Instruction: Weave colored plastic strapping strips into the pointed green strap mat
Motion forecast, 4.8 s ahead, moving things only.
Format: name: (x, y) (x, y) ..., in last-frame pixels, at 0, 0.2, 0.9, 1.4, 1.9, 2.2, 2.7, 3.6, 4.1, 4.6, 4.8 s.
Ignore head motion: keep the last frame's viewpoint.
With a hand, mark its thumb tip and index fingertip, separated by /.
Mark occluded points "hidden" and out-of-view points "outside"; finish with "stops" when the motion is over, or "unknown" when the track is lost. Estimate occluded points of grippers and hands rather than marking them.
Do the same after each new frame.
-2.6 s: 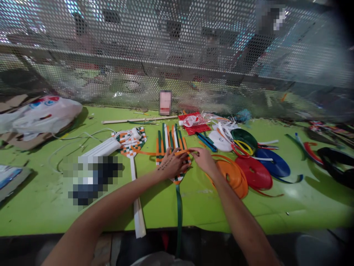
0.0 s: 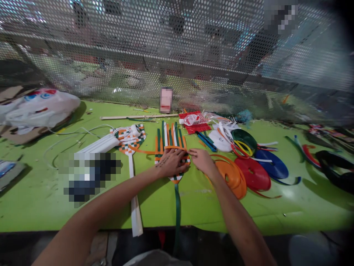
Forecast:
left hand: (189, 166)/(187, 153) (189, 166)/(188, 154) (190, 163)/(188, 153) (189, 163)/(188, 154) (187, 163)/(186, 155) (188, 163)/(186, 156) (188, 163)/(184, 157) (187, 163)/(183, 156) (183, 158)/(181, 153) stops
right hand: (193, 157)/(187, 150) (192, 157)/(187, 152) (198, 152)/(195, 148) (196, 154)/(190, 148) (194, 155)/(188, 150) (187, 148)/(182, 143) (190, 143)/(192, 149) (191, 148)/(190, 148) (192, 148)/(190, 147) (187, 149)/(186, 149) (187, 151)/(185, 150)

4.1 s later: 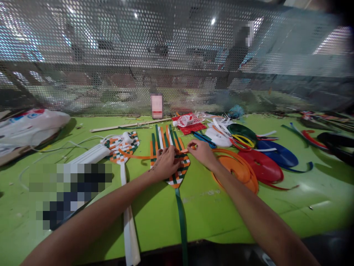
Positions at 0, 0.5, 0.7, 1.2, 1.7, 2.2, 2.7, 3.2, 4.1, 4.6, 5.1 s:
left hand: (181, 159)/(178, 154) (180, 159)/(177, 153) (180, 159)/(177, 153) (180, 160)/(177, 153) (180, 160)/(176, 153) (180, 160)/(176, 153) (180, 160)/(177, 152) (179, 160)/(177, 150) (179, 160)/(179, 153) (180, 159)/(179, 148) (179, 159)/(172, 141)
right hand: (189, 148)/(187, 147) (185, 150)/(183, 150) (185, 152)/(183, 151) (185, 151)/(182, 150) (185, 150)/(182, 149) (184, 150)/(180, 148) (184, 149)/(182, 146) (185, 148)/(179, 145) (181, 148)/(177, 142) (187, 146)/(185, 145) (186, 147)/(183, 146)

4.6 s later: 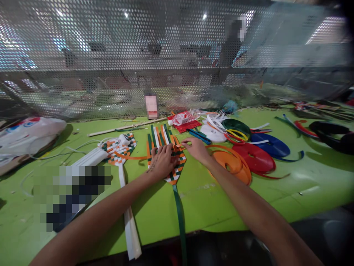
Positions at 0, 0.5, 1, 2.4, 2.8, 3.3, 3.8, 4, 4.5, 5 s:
left hand: (176, 157)/(175, 146) (175, 157)/(168, 140) (154, 147)/(159, 139) (156, 145)/(155, 144) (161, 149)/(163, 147) (169, 151)/(169, 147) (169, 149)/(167, 150) (169, 150)/(167, 150) (168, 147)/(165, 149) (163, 148)/(164, 149)
right hand: (183, 143)/(180, 143) (182, 145)/(178, 144) (183, 145)/(179, 145) (183, 146)/(181, 145) (185, 146)/(182, 146) (185, 146)/(181, 146) (184, 147)/(181, 146) (185, 146)/(182, 146) (183, 145)/(182, 145) (179, 151)/(176, 145)

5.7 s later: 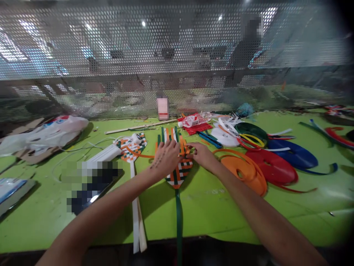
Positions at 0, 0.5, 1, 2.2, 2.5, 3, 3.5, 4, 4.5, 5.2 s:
left hand: (181, 156)/(178, 150) (187, 164)/(183, 159) (186, 162)/(182, 157) (187, 161)/(182, 155) (177, 166)/(171, 152) (173, 167)/(169, 157) (173, 165)/(169, 158) (173, 167)/(171, 152) (173, 155)/(170, 152) (171, 151)/(172, 152)

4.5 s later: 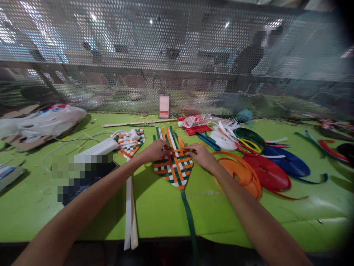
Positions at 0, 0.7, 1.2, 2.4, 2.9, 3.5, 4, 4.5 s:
left hand: (171, 154)/(168, 150) (170, 150)/(170, 151) (169, 148)/(175, 146) (175, 163)/(175, 153) (175, 162)/(176, 150) (175, 161)/(178, 153) (175, 163)/(179, 159) (176, 162)/(179, 158)
right hand: (188, 152)/(183, 148) (188, 153)/(182, 149) (188, 154)/(182, 149) (188, 155)/(182, 151) (188, 158)/(185, 150) (189, 158)/(184, 153) (189, 158)/(184, 154) (189, 158)/(188, 155)

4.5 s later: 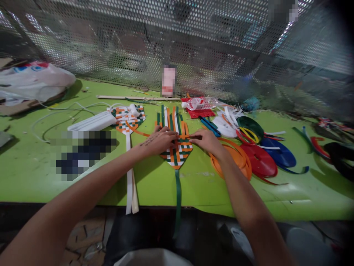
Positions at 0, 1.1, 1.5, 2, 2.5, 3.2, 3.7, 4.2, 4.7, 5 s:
pointed woven mat with green tail strap: (174, 140) (174, 140) (173, 140) (173, 141) (173, 140) (172, 140) (174, 141) (165, 140) stops
loose orange strapping strip: (156, 136) (155, 135) (156, 136) (156, 137) (156, 137) (155, 136) (156, 136) (148, 134) stops
left hand: (176, 143)/(179, 140) (176, 144)/(180, 141) (176, 145)/(179, 140) (176, 144)/(179, 139) (177, 144)/(180, 139) (176, 142)/(180, 139) (180, 148)/(181, 141) (171, 149)/(173, 139) (176, 145)/(172, 141) (179, 144)/(176, 136)
right hand: (189, 141)/(188, 138) (184, 141)/(188, 141) (204, 130)/(200, 130) (206, 129)/(203, 128) (197, 138)/(188, 136) (193, 140)/(186, 139) (213, 127)/(213, 123) (212, 130)/(213, 127) stops

